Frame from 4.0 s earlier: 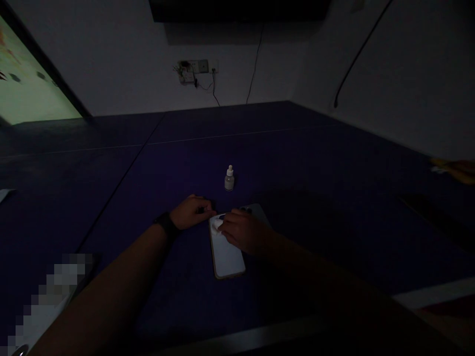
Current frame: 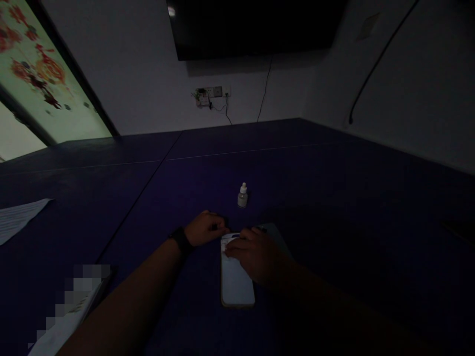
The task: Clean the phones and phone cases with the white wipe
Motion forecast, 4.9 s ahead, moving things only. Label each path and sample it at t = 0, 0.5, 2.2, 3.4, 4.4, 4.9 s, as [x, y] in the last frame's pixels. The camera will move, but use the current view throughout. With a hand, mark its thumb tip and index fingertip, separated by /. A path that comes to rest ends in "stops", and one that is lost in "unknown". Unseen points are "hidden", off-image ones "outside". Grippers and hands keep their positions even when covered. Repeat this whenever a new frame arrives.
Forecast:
white wipe: [226, 246] [225, 263] [228, 262] [232, 258] [226, 258] [238, 285]
right hand: [234, 260]/[224, 262] [232, 267]/[226, 273] [231, 269]/[231, 277] [231, 269]/[226, 275] [235, 270]/[229, 278] [239, 276]/[232, 287]

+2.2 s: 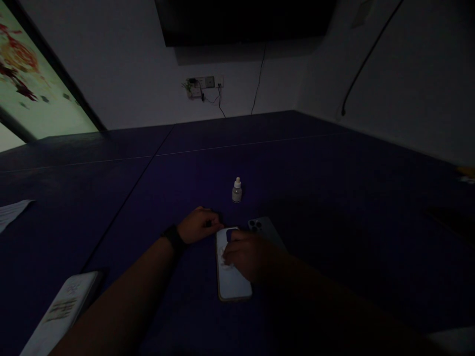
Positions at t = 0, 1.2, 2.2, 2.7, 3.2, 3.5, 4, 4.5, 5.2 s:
white phone case: [232, 263] [232, 262] [233, 261] [233, 262] [233, 261] [233, 261] [237, 257] [238, 255] [232, 257]
white wipe: [223, 257] [226, 253] [221, 253] [233, 278] [222, 271] [225, 285] [238, 281] [240, 255] [229, 249]
left hand: [224, 227]/[213, 231] [223, 227]/[212, 231] [224, 227]/[213, 231] [224, 227]/[212, 231] [224, 227]/[212, 231] [223, 226]/[213, 230] [224, 227]/[213, 231] [221, 226]/[214, 229] [224, 225]/[224, 229]
right hand: [226, 263]/[226, 271] [226, 263]/[221, 270] [230, 264]/[223, 273] [233, 270]/[226, 281] [234, 276]/[227, 287] [236, 279]/[230, 293] [240, 276]/[239, 292] [242, 256]/[237, 267] [234, 255]/[228, 258]

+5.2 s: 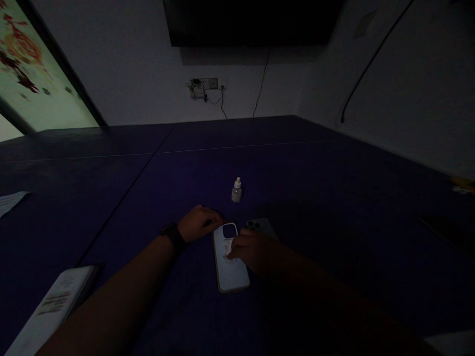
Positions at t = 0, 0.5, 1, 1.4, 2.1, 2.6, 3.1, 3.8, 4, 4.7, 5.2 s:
white wipe: [228, 248] [234, 226] [228, 221] [226, 236] [233, 232] [233, 254] [239, 250] [236, 271] [236, 270] [234, 257] [230, 275]
right hand: [232, 255]/[226, 258] [242, 236]/[231, 235] [229, 232]/[223, 232] [229, 241]/[224, 242] [241, 246]/[237, 249] [240, 260]/[240, 266] [245, 266]/[245, 274] [247, 281]/[243, 290] [246, 283]/[242, 292] [240, 270]/[241, 277] [238, 280]/[238, 288]

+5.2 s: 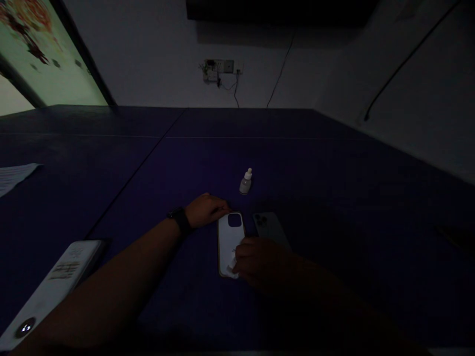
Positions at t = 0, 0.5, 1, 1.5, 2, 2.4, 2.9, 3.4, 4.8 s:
white phone case: [232, 243] [232, 243] [235, 244] [216, 247] [222, 239] stops
white wipe: [232, 263] [240, 241] [242, 230] [224, 248] [241, 214] [241, 220] [260, 212] [240, 218] [236, 224]
left hand: [228, 212]/[226, 217] [228, 212]/[226, 216] [229, 212]/[229, 216] [232, 216]/[231, 211] [229, 207]/[236, 207] [212, 201]/[204, 207] [207, 275]/[203, 227] [200, 266]/[200, 226] [200, 262]/[199, 228]
right hand: [240, 269]/[239, 277] [244, 252]/[239, 252] [252, 235]/[244, 237] [226, 261]/[221, 260] [244, 221]/[239, 219] [243, 224]/[241, 224] [257, 210]/[259, 211] [239, 222]/[238, 223] [240, 226]/[240, 232]

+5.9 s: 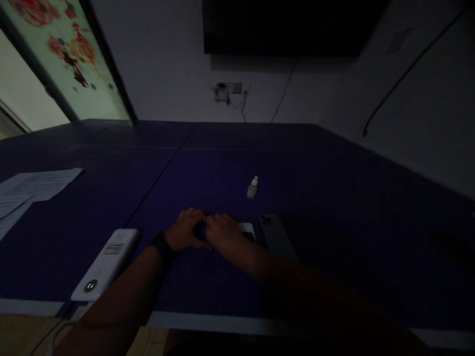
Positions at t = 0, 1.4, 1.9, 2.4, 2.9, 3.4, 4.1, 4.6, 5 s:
white wipe: hidden [220, 224] [230, 231] [215, 230] [241, 225] [240, 223] [234, 222] [214, 223] [234, 228]
right hand: [210, 234]/[209, 232] [225, 229]/[224, 231] [234, 238]/[225, 230] [207, 274]/[212, 234] [218, 267]/[231, 232] [215, 263]/[230, 228] [212, 259]/[225, 226] [191, 267]/[206, 229] [228, 246]/[224, 236]

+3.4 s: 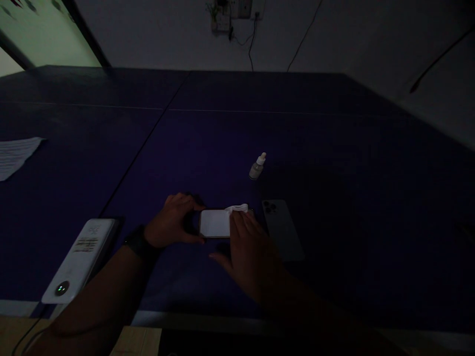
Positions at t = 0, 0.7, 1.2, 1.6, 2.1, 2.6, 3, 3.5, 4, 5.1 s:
white phone case: [226, 223] [226, 223] [228, 220] [222, 220] [220, 223] [228, 223] [221, 219] [218, 218] [223, 218] [222, 220]
white wipe: [238, 210] [231, 208] [207, 210] [231, 214] [246, 220] [247, 211] [253, 182] [211, 200] [218, 197] [218, 206]
left hand: [205, 246]/[205, 212] [205, 246]/[204, 213] [203, 239]/[201, 215] [206, 245]/[200, 213] [196, 231]/[206, 201] [208, 210]/[215, 192] [209, 212]/[204, 194] [208, 216]/[205, 195] [221, 236]/[212, 218] [241, 290]/[255, 247]
right hand: [208, 254]/[226, 214] [205, 250]/[220, 213] [179, 262]/[198, 217] [224, 234]/[219, 223] [251, 214]/[243, 214] [252, 206]/[246, 207] [251, 188]/[246, 182] [215, 216]/[200, 203] [223, 214]/[210, 202] [223, 218]/[209, 212]

